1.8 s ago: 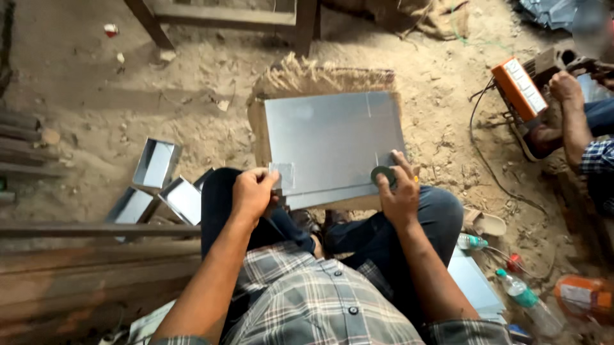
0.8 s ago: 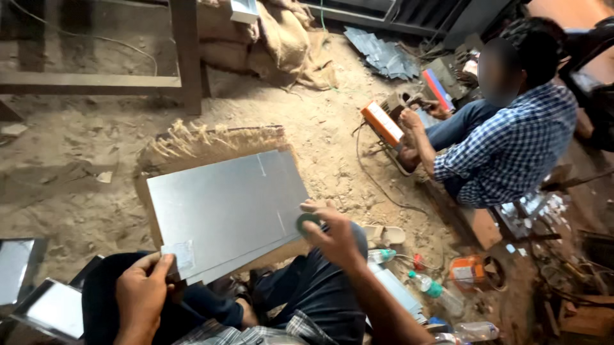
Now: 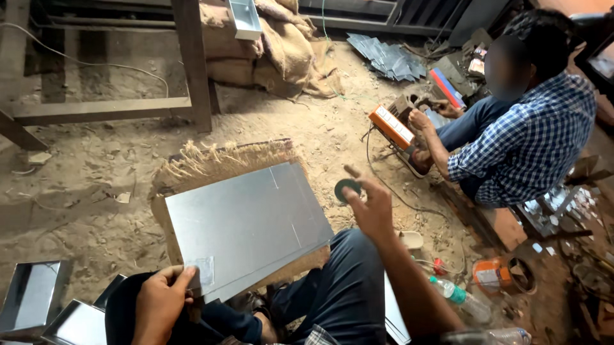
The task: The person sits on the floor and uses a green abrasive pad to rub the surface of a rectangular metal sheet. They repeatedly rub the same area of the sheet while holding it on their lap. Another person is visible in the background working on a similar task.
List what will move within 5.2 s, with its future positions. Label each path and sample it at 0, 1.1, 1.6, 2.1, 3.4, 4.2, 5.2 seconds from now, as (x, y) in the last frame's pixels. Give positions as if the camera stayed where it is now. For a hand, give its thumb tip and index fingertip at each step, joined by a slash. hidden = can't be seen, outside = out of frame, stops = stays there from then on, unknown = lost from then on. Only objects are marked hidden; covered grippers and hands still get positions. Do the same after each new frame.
green round abrasive disc: (347, 190) (312, 224) (318, 211) (324, 211) (303, 225) (315, 226) (281, 284)
large rectangular metal sheet: (244, 230) (243, 225) (242, 216) (246, 217) (221, 220) (236, 221) (247, 245)
small square metal piece: (200, 272) (196, 266) (183, 260) (194, 256) (158, 259) (179, 257) (201, 295)
left hand: (194, 267)/(192, 271) (193, 264)/(178, 265) (182, 253)/(164, 246) (187, 237)/(170, 228) (160, 255)/(159, 253) (173, 258)/(170, 260) (188, 296)/(184, 298)
right hand: (347, 193)/(344, 190) (312, 222)/(313, 217) (316, 212)/(314, 216) (323, 207)/(321, 211) (305, 222)/(307, 214) (313, 226)/(316, 216) (272, 286)/(274, 277)

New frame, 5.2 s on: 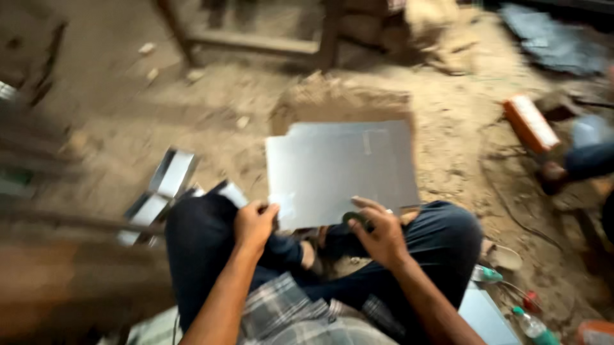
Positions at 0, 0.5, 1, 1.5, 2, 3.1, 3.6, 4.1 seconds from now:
green round abrasive disc: (356, 221) (342, 223) (335, 226) (336, 220) stops
large rectangular metal sheet: (334, 180) (330, 173) (331, 166) (330, 162) (328, 166) (329, 166) (330, 165) (326, 168)
small square metal piece: (282, 209) (282, 196) (282, 198) (285, 196) (282, 202) stops
left hand: (274, 205)/(268, 206) (275, 197)/(276, 200) (279, 200)/(274, 201) (280, 197)/(277, 202) (278, 207)/(266, 199) (284, 216)/(275, 190) (285, 217)/(266, 185) (283, 216)/(270, 199)
right hand: (348, 219)/(351, 214) (339, 222)/(342, 216) (334, 225)/(335, 217) (333, 220)/(336, 214) (338, 217)/(339, 209) stops

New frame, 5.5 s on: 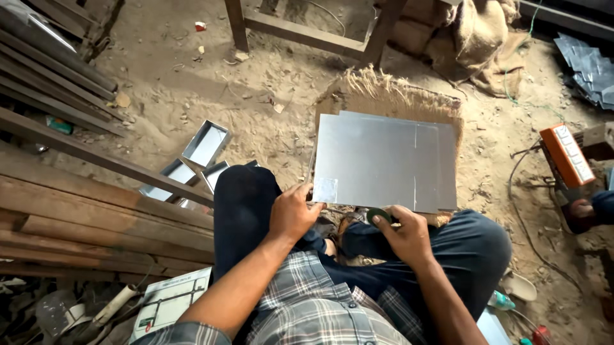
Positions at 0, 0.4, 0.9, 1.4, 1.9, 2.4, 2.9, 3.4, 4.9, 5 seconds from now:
green round abrasive disc: (379, 218) (391, 211) (388, 207) (389, 207) (389, 207) (369, 195) (350, 182) (349, 196) (354, 195) (350, 190)
left hand: (324, 203)/(313, 187) (322, 204)/(311, 188) (320, 202)/(312, 190) (322, 201)/(313, 192) (322, 200)/(313, 192) (332, 191)/(316, 195) stops
right hand: (376, 217)/(379, 212) (387, 210)/(395, 209) (387, 207)/(393, 205) (387, 207)/(394, 202) (387, 205)/(393, 202) (365, 190)/(370, 197) (345, 178)/(357, 185) (343, 192)/(352, 197) (346, 198)/(352, 202) (345, 185)/(352, 193)

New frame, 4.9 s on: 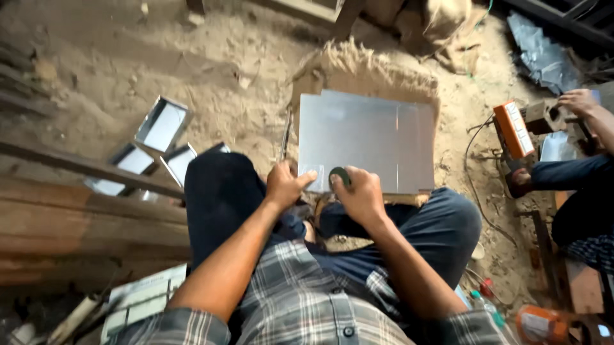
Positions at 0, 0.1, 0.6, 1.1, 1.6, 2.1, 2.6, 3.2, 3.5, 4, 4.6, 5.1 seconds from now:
green round abrasive disc: (340, 178) (336, 173) (326, 214) (333, 166) (333, 178) (332, 191) (316, 154) (295, 158) (318, 157) (301, 159) (325, 161) (317, 159)
right hand: (332, 182)/(338, 185) (331, 168)/(338, 176) (325, 204)/(325, 202) (327, 163)/(333, 174) (328, 170)/(332, 176) (332, 191)/(332, 191) (310, 157)/(314, 153) (295, 159)/(298, 156) (311, 158)/(314, 156) (300, 160)/(305, 158) (313, 161)/(315, 158) (309, 161)/(312, 159)

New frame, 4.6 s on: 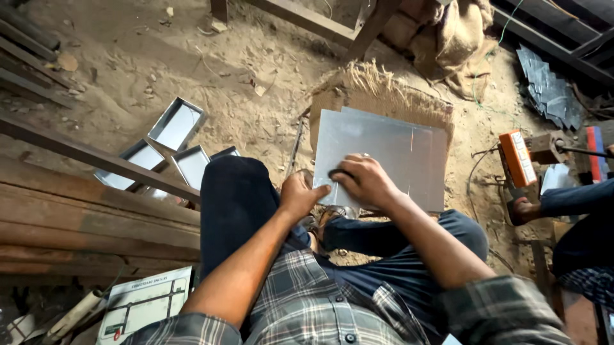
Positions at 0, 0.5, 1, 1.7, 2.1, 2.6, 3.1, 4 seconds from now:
green round abrasive disc: (341, 176) (334, 174) (313, 177) (350, 182) (338, 239) (364, 221) (403, 197) (404, 189)
large rectangular metal sheet: (373, 162) (376, 161) (373, 167) (374, 168) (372, 166) (376, 171) (378, 176) (367, 145)
small square metal piece: (324, 191) (326, 190) (321, 193) (323, 195) (321, 193) (314, 190) (342, 243) (309, 174)
left hand: (328, 188)/(316, 186) (329, 189)/(313, 188) (326, 191)/(312, 190) (326, 193)/(310, 194) (328, 190)/(309, 193) (314, 184)/(314, 193) (345, 238)/(344, 249) (310, 168)/(306, 176)
right hand: (329, 175)/(331, 172) (326, 175)/(329, 172) (316, 179)/(318, 177) (345, 179)/(352, 189) (335, 237)/(340, 237) (364, 219)/(354, 217) (404, 194)/(396, 195) (403, 184)/(401, 181)

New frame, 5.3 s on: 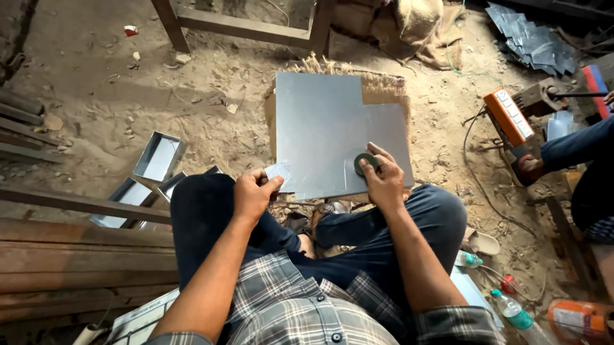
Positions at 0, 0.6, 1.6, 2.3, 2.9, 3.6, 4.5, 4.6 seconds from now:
small square metal piece: (279, 177) (283, 178) (268, 171) (280, 178) (285, 180) stops
left hand: (282, 179)/(276, 186) (286, 180)/(279, 182) (269, 164)/(267, 174) (270, 172)/(268, 174) (276, 172)/(271, 176) (282, 188)/(271, 178) stops

